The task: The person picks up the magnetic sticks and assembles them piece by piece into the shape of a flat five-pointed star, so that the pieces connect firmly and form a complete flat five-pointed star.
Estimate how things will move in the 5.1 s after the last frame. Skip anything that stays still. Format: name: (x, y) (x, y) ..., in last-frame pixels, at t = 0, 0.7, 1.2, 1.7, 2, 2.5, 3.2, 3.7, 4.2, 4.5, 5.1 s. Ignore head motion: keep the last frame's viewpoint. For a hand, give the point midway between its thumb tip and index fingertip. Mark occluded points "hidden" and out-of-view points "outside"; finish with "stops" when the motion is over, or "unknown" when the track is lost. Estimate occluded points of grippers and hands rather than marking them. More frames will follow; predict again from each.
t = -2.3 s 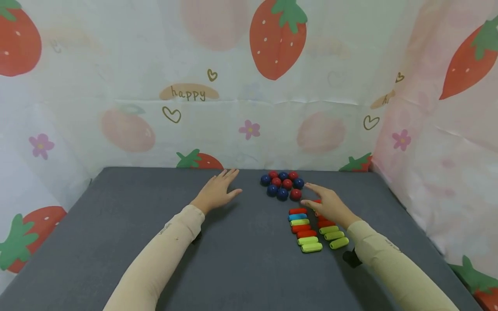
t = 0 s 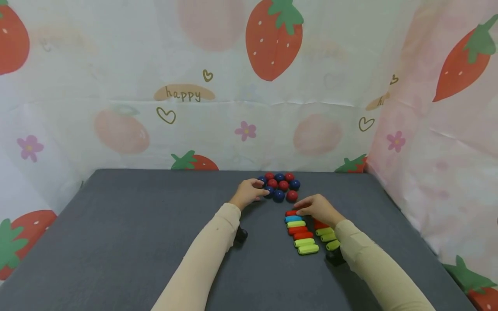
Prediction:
dark blue magnetic ball: (268, 192) (268, 192) (266, 193) (249, 199) (240, 204) (230, 210) (226, 216) (226, 217) (228, 216) stops
red magnetic stick: (293, 213) (293, 212) (292, 212) (291, 212) (285, 210) (266, 210) (250, 213) (244, 214) (243, 218) stops
left hand: (263, 185) (265, 186) (261, 189) (246, 193) (237, 198) (227, 204) (223, 211) (223, 210) (224, 209) stops
right hand: (289, 206) (289, 207) (287, 207) (286, 207) (280, 205) (263, 205) (247, 207) (241, 209) (241, 211) stops

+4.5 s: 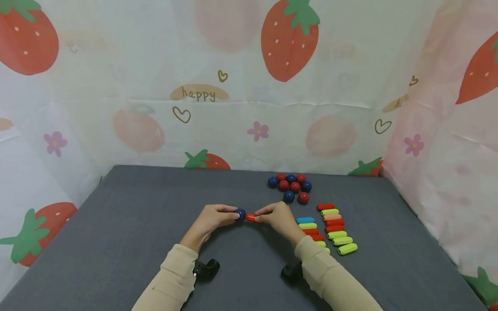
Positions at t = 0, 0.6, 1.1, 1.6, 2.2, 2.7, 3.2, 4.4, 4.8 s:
red magnetic ball: (303, 198) (303, 198) (303, 198) (303, 198) (303, 198) (303, 198) (303, 198) (302, 197) (291, 201)
right hand: (252, 212) (253, 214) (253, 216) (252, 217) (257, 209) (291, 185) (299, 187) (295, 193) (285, 196)

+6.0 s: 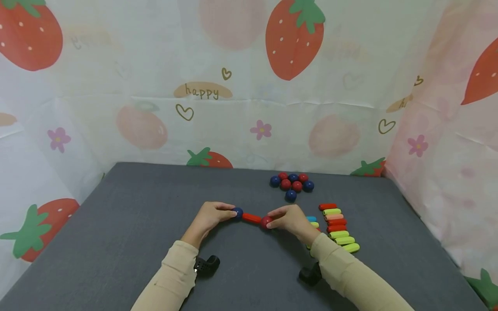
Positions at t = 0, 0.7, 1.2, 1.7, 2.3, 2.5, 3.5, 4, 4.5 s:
light blue magnetic stick: (311, 219) (311, 219) (311, 219) (311, 219) (311, 219) (311, 219) (307, 220) (303, 217) (300, 214)
right hand: (263, 216) (261, 218) (261, 219) (261, 219) (280, 203) (289, 200) (298, 211) (297, 211) (293, 209)

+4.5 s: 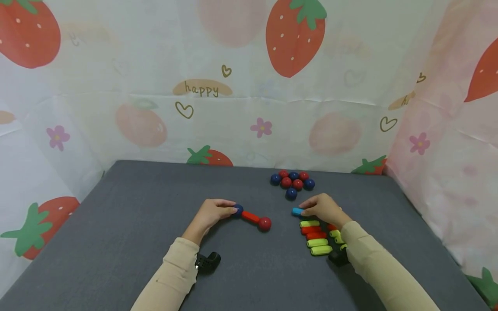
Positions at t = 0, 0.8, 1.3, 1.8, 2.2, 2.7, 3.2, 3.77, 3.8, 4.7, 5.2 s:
dark blue magnetic ball: (238, 210) (239, 210) (237, 210) (237, 211) (237, 211) (238, 211) (238, 211) (239, 210) (239, 210) (249, 208) (249, 208)
light blue magnetic stick: (300, 213) (288, 220) (279, 236) (273, 242) (269, 240) (267, 239) (266, 240) (278, 239) stops
left hand: (235, 204) (235, 204) (235, 204) (235, 204) (235, 204) (235, 204) (235, 203) (236, 203) (236, 203) (237, 197) (251, 176)
right hand: (293, 207) (282, 215) (273, 228) (268, 232) (266, 231) (264, 229) (263, 230) (266, 218) (266, 217) (264, 216) (270, 220)

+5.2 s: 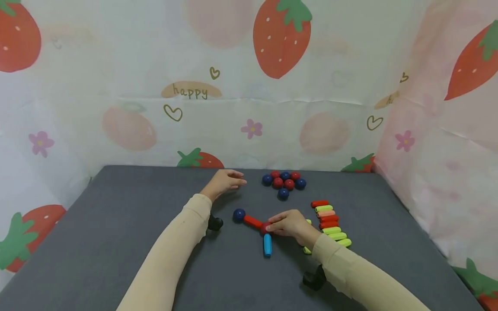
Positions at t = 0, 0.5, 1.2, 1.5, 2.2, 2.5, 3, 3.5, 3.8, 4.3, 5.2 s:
red magnetic ball: (266, 228) (271, 229) (271, 230) (271, 230) (269, 229) (264, 224) (261, 220) stops
light blue magnetic stick: (268, 245) (268, 245) (268, 245) (268, 245) (268, 245) (268, 245) (268, 245) (268, 245) (268, 245) (268, 245) (253, 232)
dark blue magnetic ball: (283, 194) (283, 194) (283, 193) (283, 193) (269, 193) (248, 199) (239, 228) (249, 249) (254, 253) (257, 250) (252, 251)
left hand: (242, 178) (265, 181) (278, 188) (279, 189) (265, 190) (246, 195) (236, 222) (245, 241) (250, 244) (252, 243) (249, 239)
right hand: (263, 221) (267, 223) (268, 223) (268, 223) (265, 221) (261, 218) (258, 214) stops

